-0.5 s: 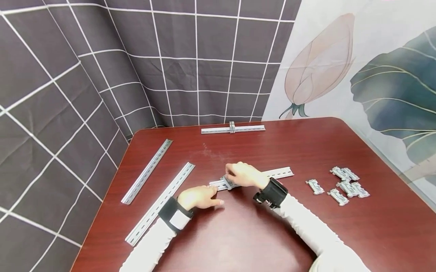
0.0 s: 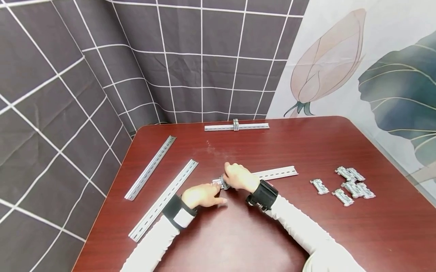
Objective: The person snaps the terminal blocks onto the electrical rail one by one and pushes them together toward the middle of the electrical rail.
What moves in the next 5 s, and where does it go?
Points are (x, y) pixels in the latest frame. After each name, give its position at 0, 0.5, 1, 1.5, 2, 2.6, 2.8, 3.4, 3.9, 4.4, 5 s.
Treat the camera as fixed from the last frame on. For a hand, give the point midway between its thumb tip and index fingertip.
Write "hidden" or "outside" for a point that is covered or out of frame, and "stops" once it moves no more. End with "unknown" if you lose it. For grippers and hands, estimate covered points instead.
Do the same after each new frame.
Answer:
grey terminal block: (320, 186) (320, 186) (320, 186) (320, 186) (320, 186) (320, 186) (320, 186) (320, 186) (320, 186) (313, 183) (285, 179)
right hand: (229, 176) (231, 180) (229, 181) (228, 183) (228, 182) (227, 184) (226, 183) (242, 177) (320, 181) (322, 189) (292, 179)

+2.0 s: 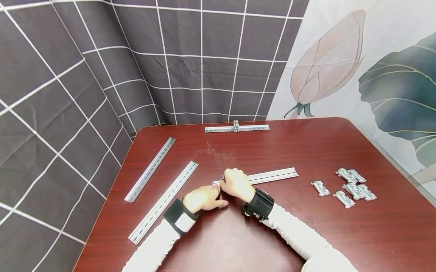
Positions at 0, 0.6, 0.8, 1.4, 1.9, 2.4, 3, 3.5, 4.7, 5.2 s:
grey terminal block: (320, 188) (320, 188) (320, 188) (320, 188) (320, 188) (314, 184) (285, 180) (253, 180) (235, 181) (235, 181)
right hand: (229, 184) (227, 185) (226, 185) (242, 178) (321, 182) (322, 191) (292, 180) (259, 181) (241, 182) (239, 181)

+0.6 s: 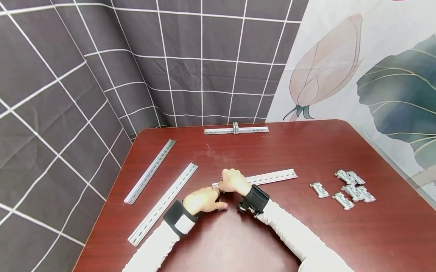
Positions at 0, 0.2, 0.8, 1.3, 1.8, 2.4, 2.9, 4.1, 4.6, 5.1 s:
grey terminal block: (320, 190) (320, 190) (320, 190) (320, 190) (313, 186) (284, 181) (252, 181) (235, 182) stops
right hand: (226, 187) (226, 186) (242, 179) (320, 184) (322, 192) (291, 182) (259, 183) (240, 183) stops

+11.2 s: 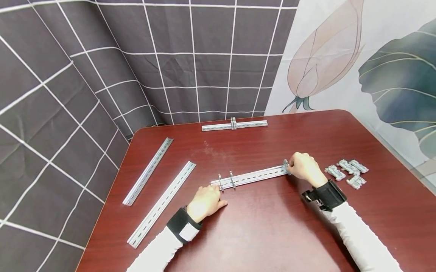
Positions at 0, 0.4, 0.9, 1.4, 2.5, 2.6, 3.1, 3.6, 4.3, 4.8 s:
grey terminal block: (232, 180) (232, 180) (232, 180) (232, 180) (232, 180) (232, 180) (231, 178) (240, 176) (249, 174) (250, 173)
grey terminal block: (287, 167) (277, 168) (267, 169) (260, 171) (252, 173) stops
right hand: (295, 171) (286, 172) (276, 174) (268, 176) (258, 177) (255, 175) (238, 184) (248, 182) (256, 180) (259, 179)

